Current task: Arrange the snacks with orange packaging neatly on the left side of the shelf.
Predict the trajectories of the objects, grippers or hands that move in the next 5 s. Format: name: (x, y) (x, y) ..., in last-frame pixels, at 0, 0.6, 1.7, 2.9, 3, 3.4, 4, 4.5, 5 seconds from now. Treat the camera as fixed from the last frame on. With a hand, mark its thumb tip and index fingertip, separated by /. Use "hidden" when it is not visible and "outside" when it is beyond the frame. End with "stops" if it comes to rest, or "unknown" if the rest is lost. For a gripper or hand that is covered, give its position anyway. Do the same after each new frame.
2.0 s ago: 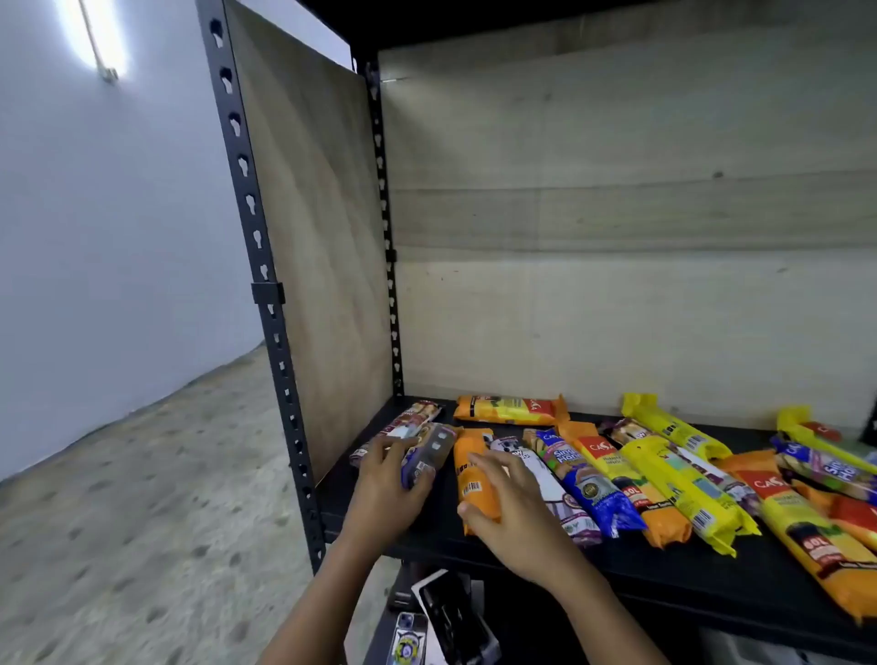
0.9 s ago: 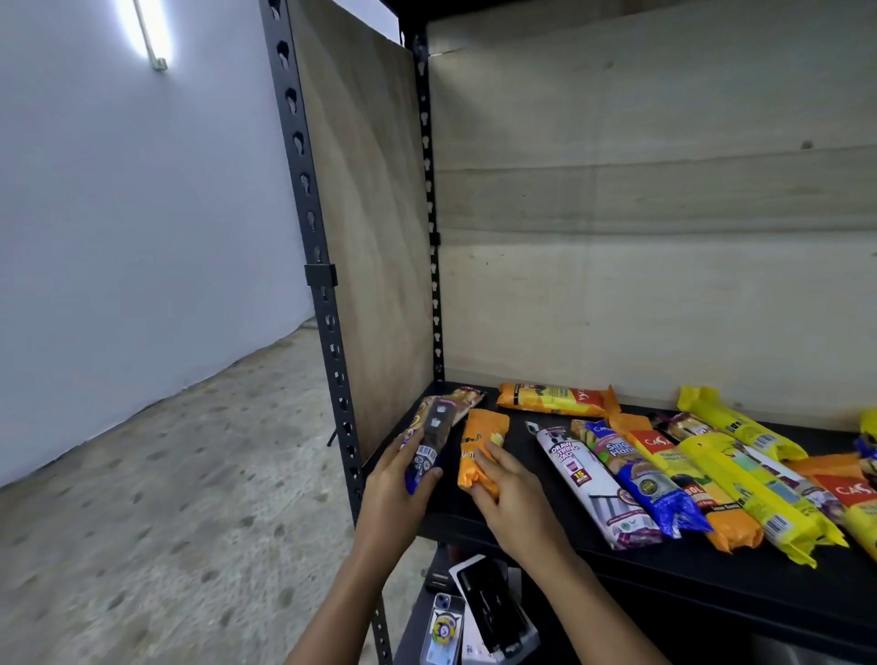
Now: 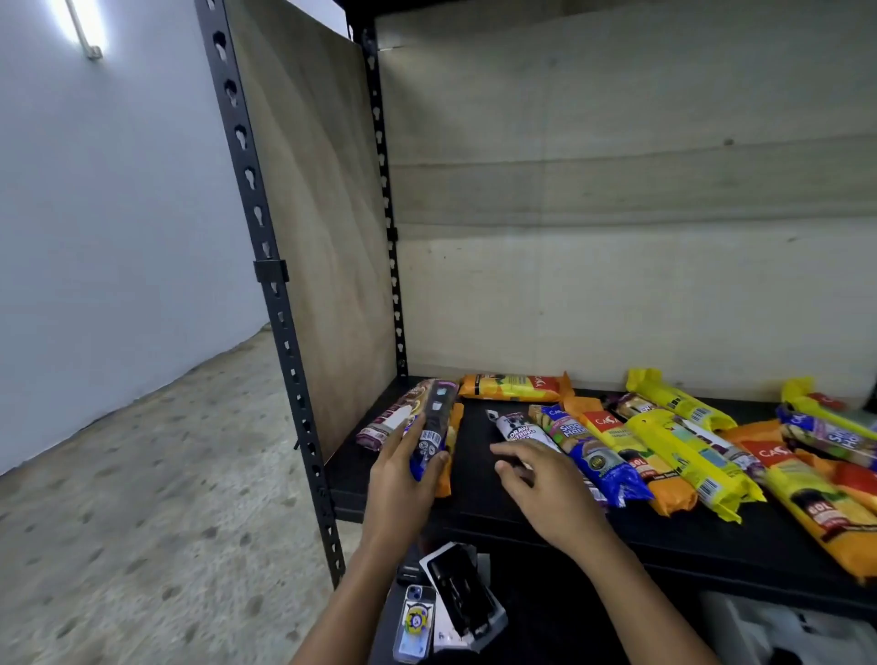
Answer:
orange packet with barcode: (448, 450) (448, 450) (448, 450) (439, 439) (433, 441) (426, 446) (427, 452) (419, 455) (419, 455)
orange and yellow Casa packet: (632, 454) (632, 454) (633, 442) (502, 406) (481, 420) (463, 446) (455, 452) (460, 445) (460, 445)
orange and yellow Casa packet: (515, 387) (515, 387) (515, 387) (515, 387) (515, 387) (515, 387) (515, 387) (498, 383) (497, 387)
purple and white packet: (395, 414) (395, 414) (395, 414) (395, 414) (395, 414) (395, 414) (395, 414) (410, 401) (408, 404)
blue packet: (433, 426) (571, 419) (583, 433) (556, 425) stops
left hand: (445, 451)/(422, 409) (579, 444)/(556, 398) (557, 450)/(546, 427) (446, 473)/(442, 455) (440, 474)/(437, 455) (428, 467)/(434, 455) (418, 433)/(420, 421) (411, 417)/(405, 402) (403, 425)/(399, 404)
right hand: (499, 465)/(489, 445) (639, 470)/(628, 461) (636, 501)/(636, 452) (501, 444)/(514, 406) (477, 452)/(492, 416) (446, 466)/(462, 454) (462, 430)/(468, 410) (509, 396)/(509, 370) (521, 398)/(512, 373)

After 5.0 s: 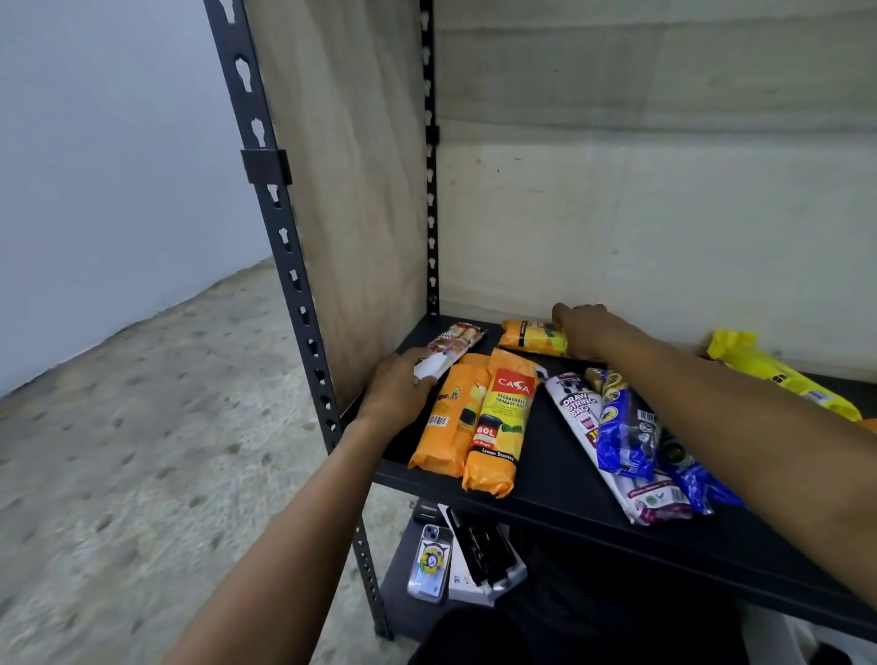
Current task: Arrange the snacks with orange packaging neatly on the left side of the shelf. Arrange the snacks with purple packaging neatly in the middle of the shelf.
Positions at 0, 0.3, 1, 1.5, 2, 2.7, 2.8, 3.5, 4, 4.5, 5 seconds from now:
orange and yellow Casa packet: (545, 339) (534, 326) (467, 369) (415, 398) stops
purple and white packet: (441, 355) (433, 340) (390, 390) (371, 374) (371, 376) (538, 396) (558, 395) (609, 396) (607, 408) (608, 417) (608, 417)
blue packet: (625, 428) (625, 428) (625, 428) (625, 428) (625, 428) (658, 427) (661, 426) (744, 429) stops
left hand: (431, 377)/(427, 350) (423, 361)/(422, 339) (380, 430)/(370, 404) (366, 420)/(352, 392) (367, 425)/(353, 395) (550, 438)/(530, 410) (576, 437)/(555, 410) (641, 433)/(611, 406) (638, 434)/(617, 404) (870, 484)/(876, 471) outside
right hand: (573, 355)/(564, 322) (561, 334)/(544, 309) (503, 358)/(464, 346) (448, 383)/(409, 375) (462, 372)/(439, 367) (663, 414)/(649, 401) (689, 421)/(676, 404) (740, 449)/(731, 423) (721, 465)/(713, 441) outside outside

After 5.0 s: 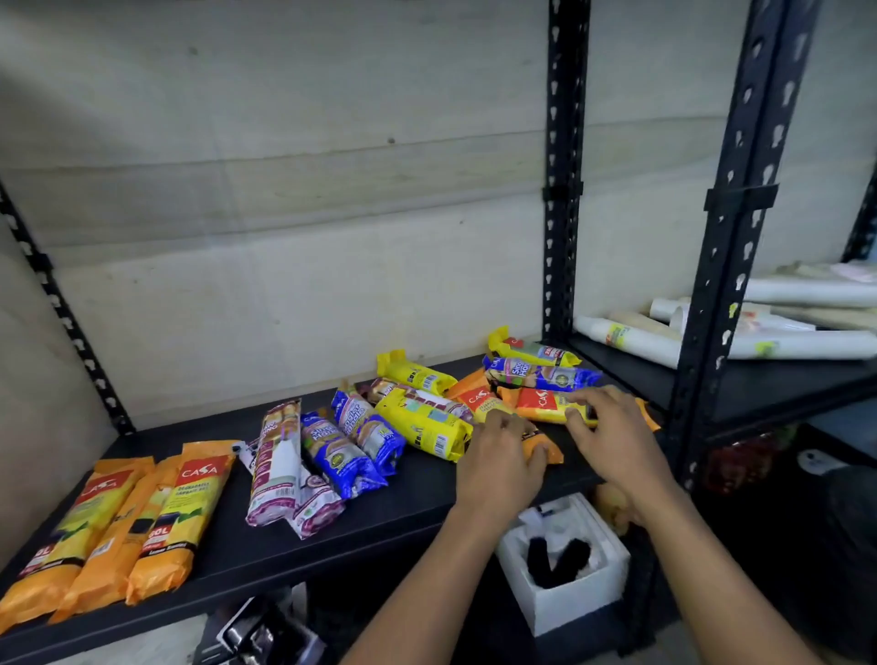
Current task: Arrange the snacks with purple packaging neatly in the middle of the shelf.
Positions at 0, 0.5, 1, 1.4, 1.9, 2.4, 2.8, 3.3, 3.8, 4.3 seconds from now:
orange and yellow Casa packet: (496, 414) (502, 414) (501, 409) (436, 381) (258, 403) (138, 450) (93, 495) (99, 502) (95, 517) (95, 517)
orange and yellow Casa packet: (569, 409) (576, 410) (561, 409) (493, 366) (322, 394) (205, 435) (142, 478) (151, 489) (160, 504) (160, 504)
blue packet: (367, 429) (367, 429) (367, 429) (367, 429) (367, 429) (367, 429) (367, 429) (367, 429) (367, 429) (342, 418)
left hand: (543, 442)/(528, 425) (557, 454)/(542, 414) (531, 443)/(533, 429) (447, 423)/(458, 400) (270, 453)/(280, 427) (144, 506)/(157, 475) (80, 553)/(94, 514) (97, 563)/(114, 537) (214, 477)/(219, 464) (317, 448)/(309, 430)
right hand: (570, 412)/(569, 399) (598, 429)/(588, 397) (568, 428)/(568, 402) (499, 393)/(501, 370) (328, 419)/(331, 394) (200, 454)/(216, 429) (127, 496)/(152, 466) (123, 505)/(146, 473) (292, 438)/(285, 421) (354, 440)/(358, 417)

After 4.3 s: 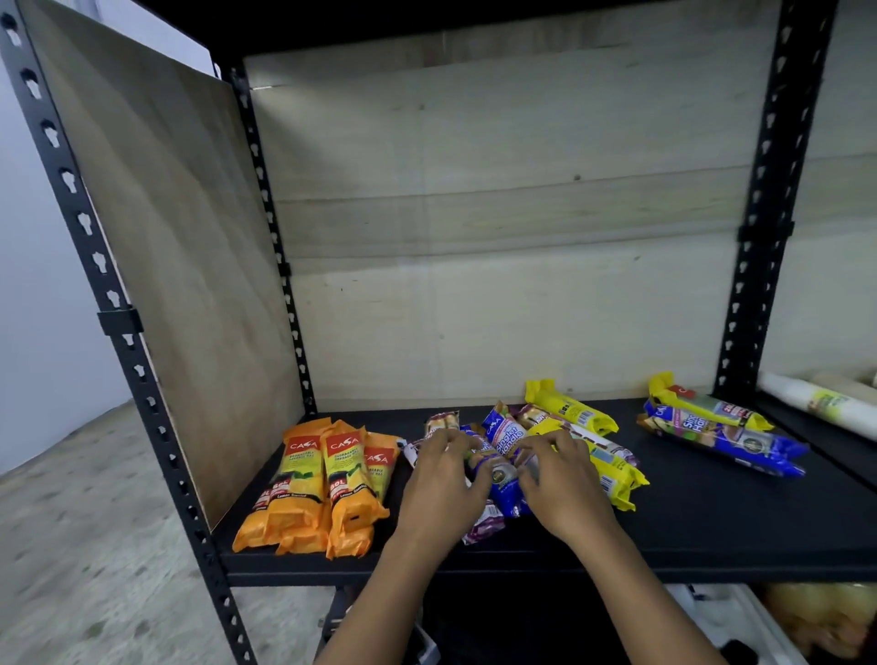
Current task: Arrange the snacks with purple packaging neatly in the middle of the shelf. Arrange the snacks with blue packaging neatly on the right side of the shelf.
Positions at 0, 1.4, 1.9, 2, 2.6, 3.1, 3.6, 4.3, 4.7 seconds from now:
purple and white packet: (441, 432) (441, 432) (441, 432) (441, 432) (441, 432) (441, 432) (451, 450) (484, 468) (488, 470)
white and purple packet with dark top: (482, 521) (482, 521) (482, 521) (482, 521) (482, 521) (482, 521) (482, 521) (441, 471) (438, 468)
purple and white packet: (582, 435) (582, 435) (582, 435) (582, 435) (582, 435) (582, 435) (562, 425) (563, 427) (559, 383)
blue packet: (510, 437) (573, 436) (714, 464) (731, 476) (747, 483) (742, 479) (731, 484) stops
blue packet: (493, 470) (526, 422) (667, 449) (681, 457) (694, 474) (674, 487) stops
left hand: (490, 461)/(481, 442) (531, 477)/(548, 438) (668, 501)/(694, 463) (689, 517)/(712, 481) (705, 529)/(718, 486) (551, 476)/(542, 458) (486, 504)/(479, 453) (532, 526)/(520, 483) (534, 516)/(509, 468)
right hand: (519, 460)/(521, 439) (590, 440)/(586, 433) (731, 471)/(726, 466) (746, 483)/(740, 476) (749, 501)/(749, 496) (662, 453)/(660, 446) (608, 441)/(591, 422) (596, 450)/(591, 438) (593, 400)/(587, 383)

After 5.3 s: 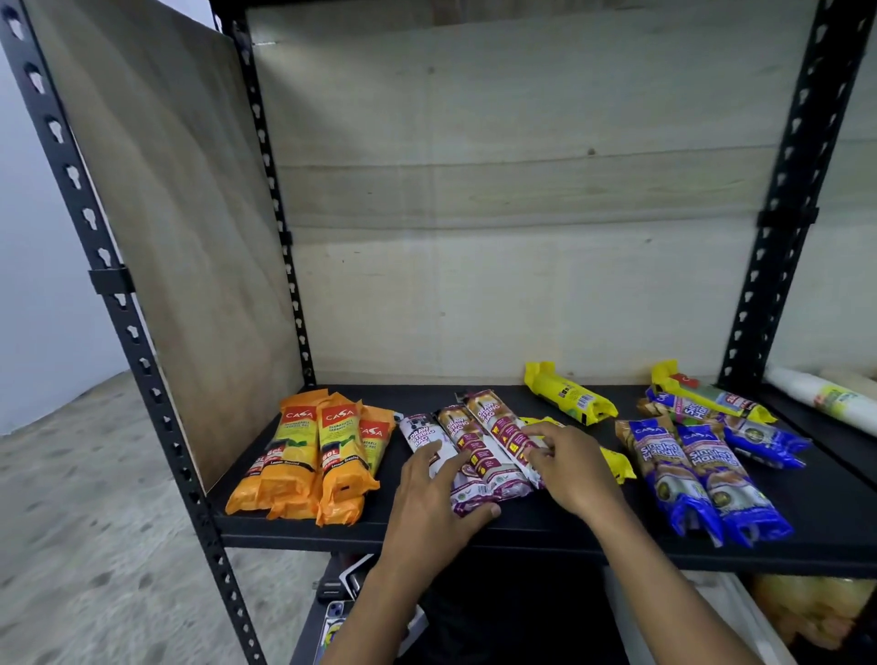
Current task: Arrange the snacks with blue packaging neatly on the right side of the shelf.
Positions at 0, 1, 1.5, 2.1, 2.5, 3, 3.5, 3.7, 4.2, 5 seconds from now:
purple and white packet: (481, 451) (465, 457) (455, 462) (452, 456) (459, 466) stops
white and purple packet with dark top: (438, 457) (424, 447) (416, 450) (409, 447) (410, 468) stops
purple and white packet: (506, 433) (497, 444) (491, 458) (489, 461) (508, 456) stops
blue packet: (728, 480) (728, 480) (728, 480) (728, 480) (728, 480) (736, 457) (734, 454) (733, 452) (739, 455) (610, 463)
blue packet: (670, 474) (670, 474) (670, 474) (670, 474) (670, 474) (682, 455) (686, 452) (686, 450) (679, 450) (565, 472)
yellow packet: (600, 457) (600, 457) (600, 457) (600, 457) (574, 451) (571, 443) (542, 396) (533, 401) stops
left hand: (497, 505)/(466, 447) (473, 516)/(467, 462) (438, 518)/(443, 476) (455, 507)/(464, 459) (571, 474)/(564, 453) (622, 485)/(615, 440) (574, 427)/(575, 403) (564, 430)/(566, 407) (578, 443)/(564, 408) (510, 426)/(503, 416)
right hand: (527, 449)/(521, 431) (488, 496)/(475, 451) (462, 520)/(460, 466) (482, 512)/(468, 450) (649, 472)/(651, 447) (657, 481)/(674, 459) (657, 489)/(674, 455) (656, 490)/(674, 454) (661, 493)/(675, 449) (564, 512)/(567, 467)

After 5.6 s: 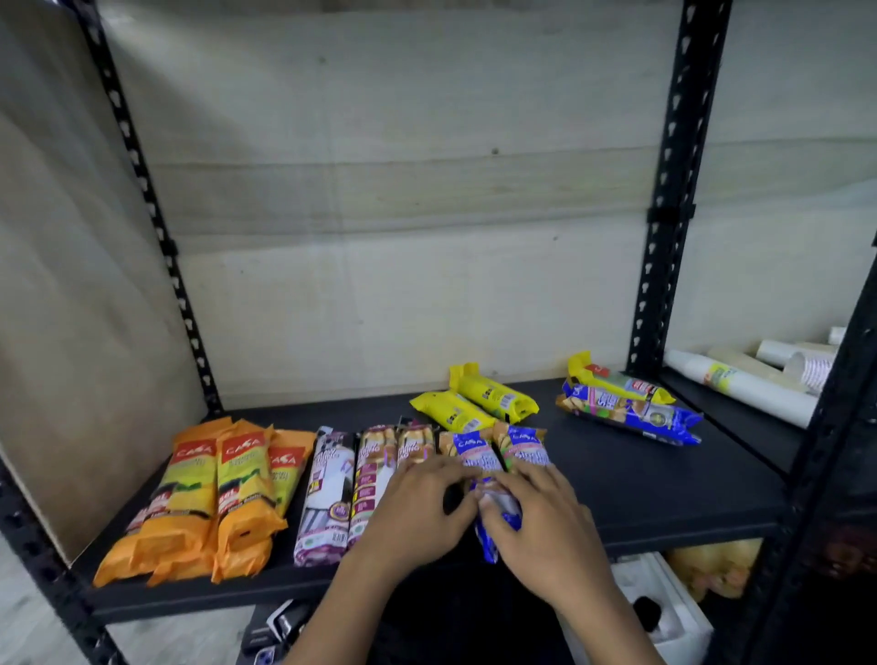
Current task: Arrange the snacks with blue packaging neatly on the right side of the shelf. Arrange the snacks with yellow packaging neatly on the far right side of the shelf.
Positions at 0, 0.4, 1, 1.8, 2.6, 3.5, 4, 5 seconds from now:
blue packet: (529, 459) (535, 481) (539, 494) stops
blue packet: (630, 411) (630, 411) (623, 402) (608, 413) (573, 461) (585, 488) stops
yellow packet: (455, 413) (455, 413) (455, 413) (455, 413) (455, 413) (453, 400) (452, 401) (575, 378)
yellow packet: (492, 394) (492, 394) (492, 394) (492, 394) (492, 394) (488, 388) (483, 388) (612, 367)
left hand: (478, 486)/(481, 464) (516, 466)/(517, 450) (580, 460)/(565, 437) (574, 462)/(562, 454) (506, 435)/(504, 435) (500, 425)/(491, 400) (493, 423)/(483, 402) (607, 390)/(602, 391)
right hand: (485, 493)/(493, 466) (541, 464)/(536, 455) (622, 416)/(630, 384) (616, 435)/(619, 412) (577, 469)/(585, 448) (507, 385)/(514, 377) (502, 404)/(502, 383) (626, 392)/(636, 378)

